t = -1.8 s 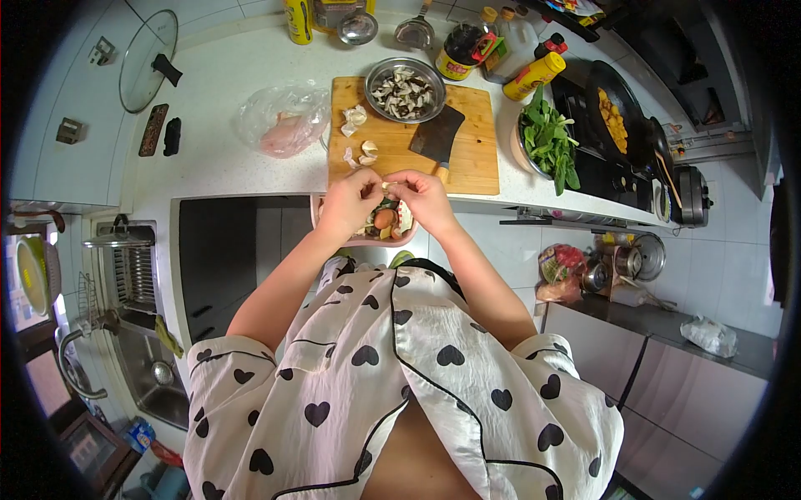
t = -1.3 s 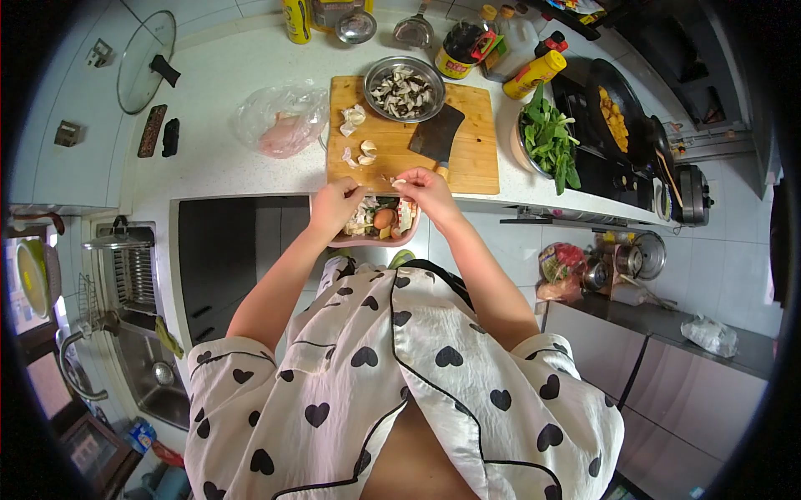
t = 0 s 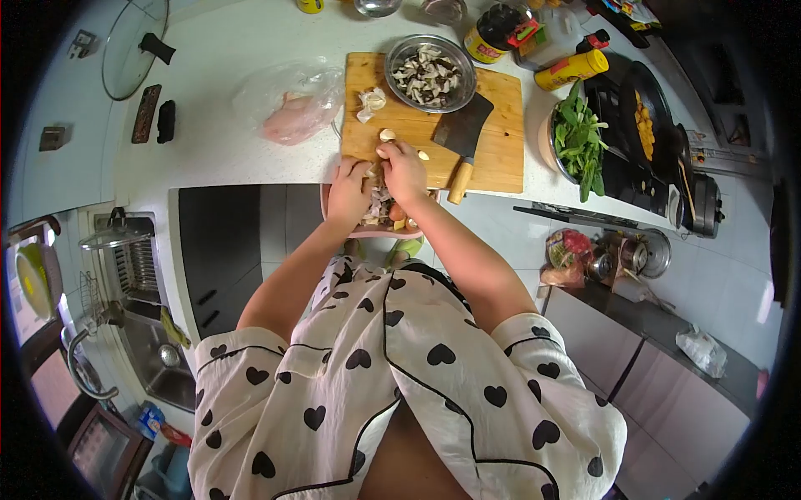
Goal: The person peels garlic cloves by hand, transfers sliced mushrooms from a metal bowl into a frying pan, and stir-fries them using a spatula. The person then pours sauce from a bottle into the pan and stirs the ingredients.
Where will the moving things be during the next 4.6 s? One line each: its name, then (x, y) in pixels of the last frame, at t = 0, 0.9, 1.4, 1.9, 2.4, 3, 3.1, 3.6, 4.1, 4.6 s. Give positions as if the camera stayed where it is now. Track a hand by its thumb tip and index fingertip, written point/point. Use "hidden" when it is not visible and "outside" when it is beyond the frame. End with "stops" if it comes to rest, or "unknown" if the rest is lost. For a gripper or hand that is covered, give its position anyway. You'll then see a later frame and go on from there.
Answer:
garlic clove: (382, 152) (405, 183) (421, 209) (423, 216) (419, 208) (423, 170) (414, 166) (397, 150) stops
left hand: (365, 182)/(368, 164) (395, 181)/(396, 177) (405, 192)/(404, 189) (410, 192)/(408, 190) (404, 186)/(399, 183) (378, 166)/(374, 167) (378, 170)/(377, 169) (378, 169)/(379, 164) (404, 109)/(403, 111) (407, 96)/(407, 102)
right hand: (386, 162)/(384, 153) (403, 185)/(401, 168) (421, 197)/(420, 184) (425, 198)/(420, 186) (416, 192)/(413, 180) (420, 158)/(418, 153) (411, 155)/(413, 153) (408, 155)/(408, 156) (408, 172)/(412, 155) (454, 104)/(455, 108)

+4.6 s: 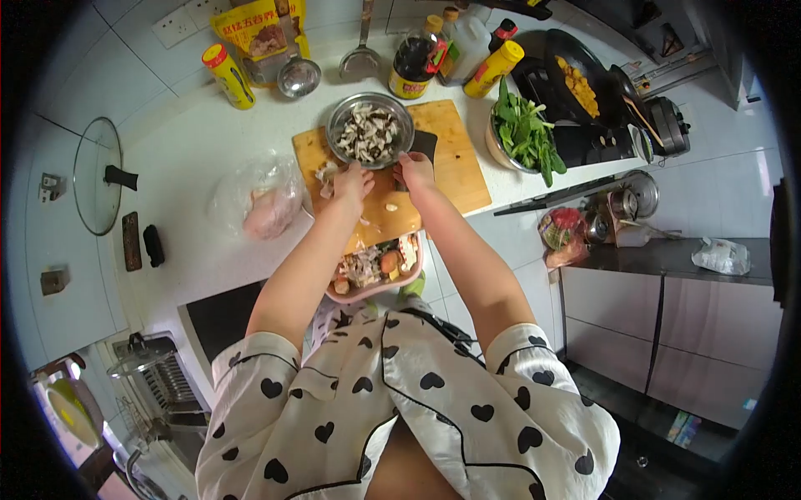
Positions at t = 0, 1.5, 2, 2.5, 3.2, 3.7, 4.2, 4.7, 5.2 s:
metal bowl: (369, 130) (653, 173) (656, 135) (647, 111) (629, 96) (638, 98) (645, 96) (638, 92) (627, 84)
sliced mushrooms: (368, 132) (650, 174) (653, 135) (647, 113) (634, 94) (641, 111) (647, 114) stops
wooden spatula: (642, 120) (642, 120) (642, 120) (645, 126) (660, 120) (657, 124) (659, 126) (649, 119) (653, 120)
left hand: (356, 160)/(359, 165) (651, 179)/(640, 171) (653, 137)/(645, 135) (649, 111)/(643, 112) (636, 92)/(628, 80) (641, 101)/(641, 88) (644, 100)/(651, 90) (641, 94)/(640, 81) (631, 87)/(625, 72)
right hand: (399, 152)/(402, 153) (661, 195)/(661, 200) (666, 152)/(665, 157) (652, 138)/(656, 134) (672, 140)/(670, 131) (668, 142)/(667, 134) (671, 144)/(669, 135) (661, 134)/(659, 129) (666, 135)/(662, 129)

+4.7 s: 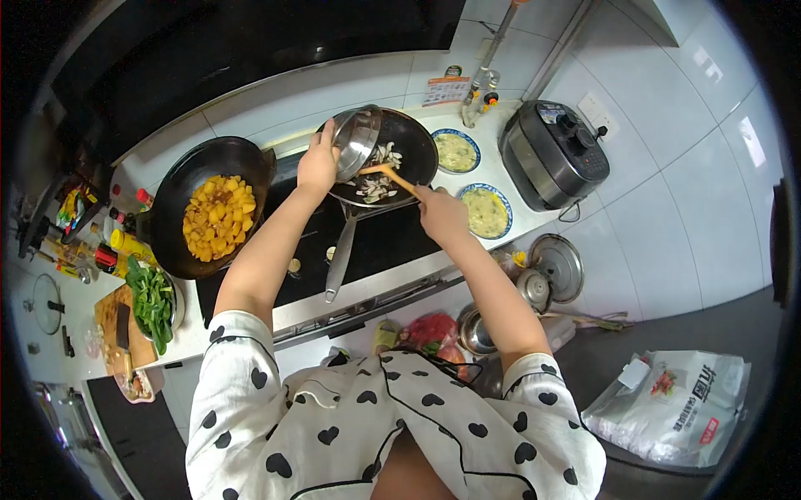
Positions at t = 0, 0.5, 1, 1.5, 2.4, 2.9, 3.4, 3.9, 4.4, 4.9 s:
metal bowl: (355, 141) (330, 140) (330, 141) (338, 138) (331, 140) (350, 136) (360, 120) (361, 111) (353, 119) (250, 167)
sliced mushrooms: (378, 175) (370, 173) (372, 176) (372, 175) (374, 176) (361, 181) stops
wooden spatula: (398, 180) (404, 179) (389, 161) (397, 168) (396, 166) hidden hidden hidden (406, 172) (406, 172)
left hand: (334, 150)/(330, 122) (310, 150)/(295, 129) (307, 149)/(293, 131) (320, 149)/(307, 126) (311, 150)/(298, 130) (319, 144)/(317, 120) (323, 132)/(322, 106) (329, 125)/(327, 97) (323, 132)/(313, 114) (212, 195)/(227, 188)
right hand: (426, 203)/(420, 192) (436, 200)/(426, 191) (412, 180)/(403, 171) (424, 185)/(416, 174) (419, 196)/(416, 177) (366, 122)/(354, 102) (348, 147)/(338, 134) (378, 150)/(368, 145) (392, 130)/(384, 123) (295, 155)/(303, 129)

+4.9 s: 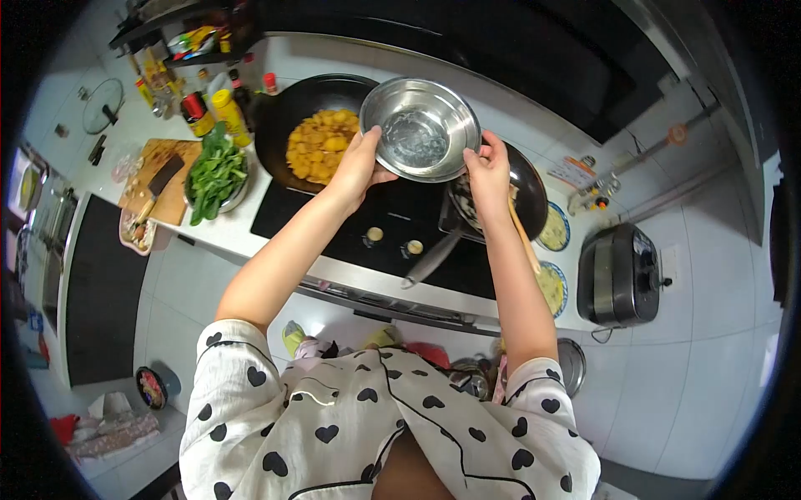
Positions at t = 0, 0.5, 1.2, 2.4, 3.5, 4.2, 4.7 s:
metal bowl: (419, 130) (191, 166) (160, 201) (166, 193) stops
sliced mushrooms: (466, 200) (466, 200) (466, 200) (466, 200) (484, 194) (486, 187) (486, 186)
wooden spatula: (522, 234) (522, 234) (522, 234) (522, 234) (514, 213) (507, 205) (518, 216)
left hand: (378, 128)/(388, 132) (158, 178)/(179, 181) (142, 213)/(154, 214) (167, 172)/(178, 168) (445, 246)/(445, 227) (448, 265)/(449, 254) (449, 264)/(450, 257)
right hand: (465, 150)/(480, 134) (215, 167)/(228, 150) (175, 208)/(186, 188) (186, 188)/(188, 161) (520, 252)/(532, 242) (524, 233)/(521, 219) (546, 240)/(539, 226)

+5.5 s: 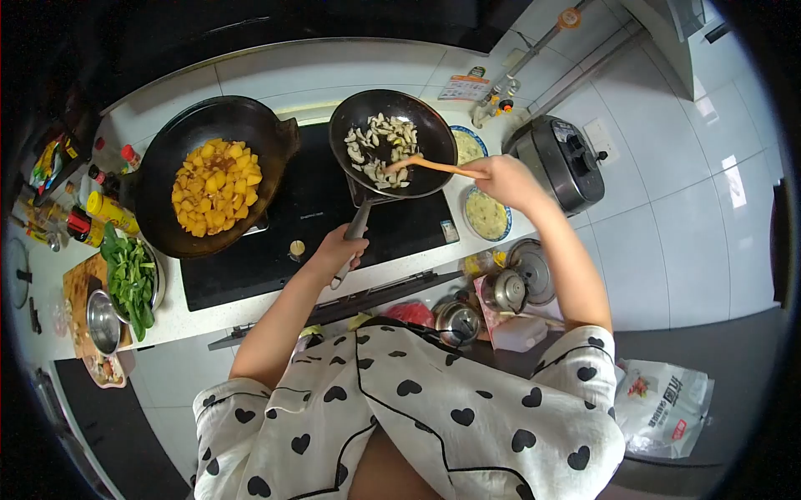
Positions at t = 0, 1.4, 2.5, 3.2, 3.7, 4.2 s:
wooden spatula: (434, 166) (431, 119) (400, 148) (396, 149) (394, 155) (429, 167)
right hand: (482, 182)/(467, 169) (453, 113)/(466, 115) (450, 159)/(430, 150) (434, 175)/(417, 157) (433, 180)/(418, 165) (473, 181)/(453, 169)

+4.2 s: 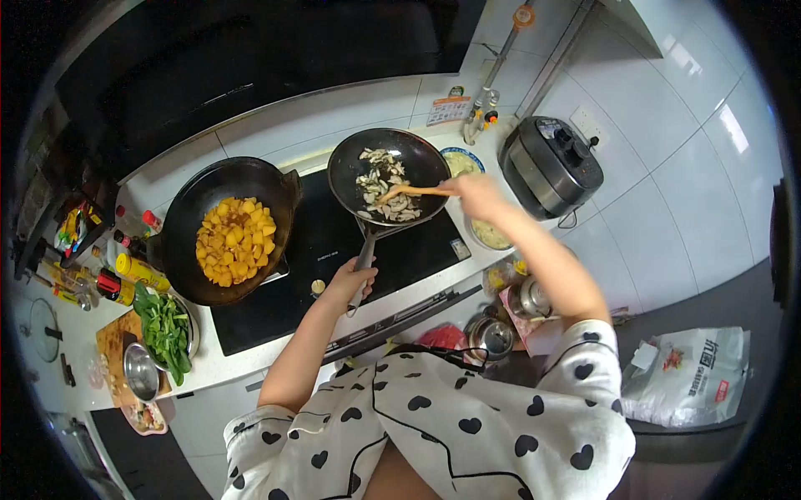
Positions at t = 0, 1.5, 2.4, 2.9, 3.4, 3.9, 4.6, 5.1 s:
wooden spatula: (419, 191) (394, 136) (409, 189) (399, 170) (403, 174) (423, 193) (419, 183) (394, 170)
right hand: (463, 196)/(443, 189) (415, 133)/(413, 130) (451, 197)/(433, 187) (430, 189)/(416, 175) (437, 189)/(423, 177) (470, 196)/(450, 189) (463, 190)/(442, 181) (426, 189)/(412, 177)

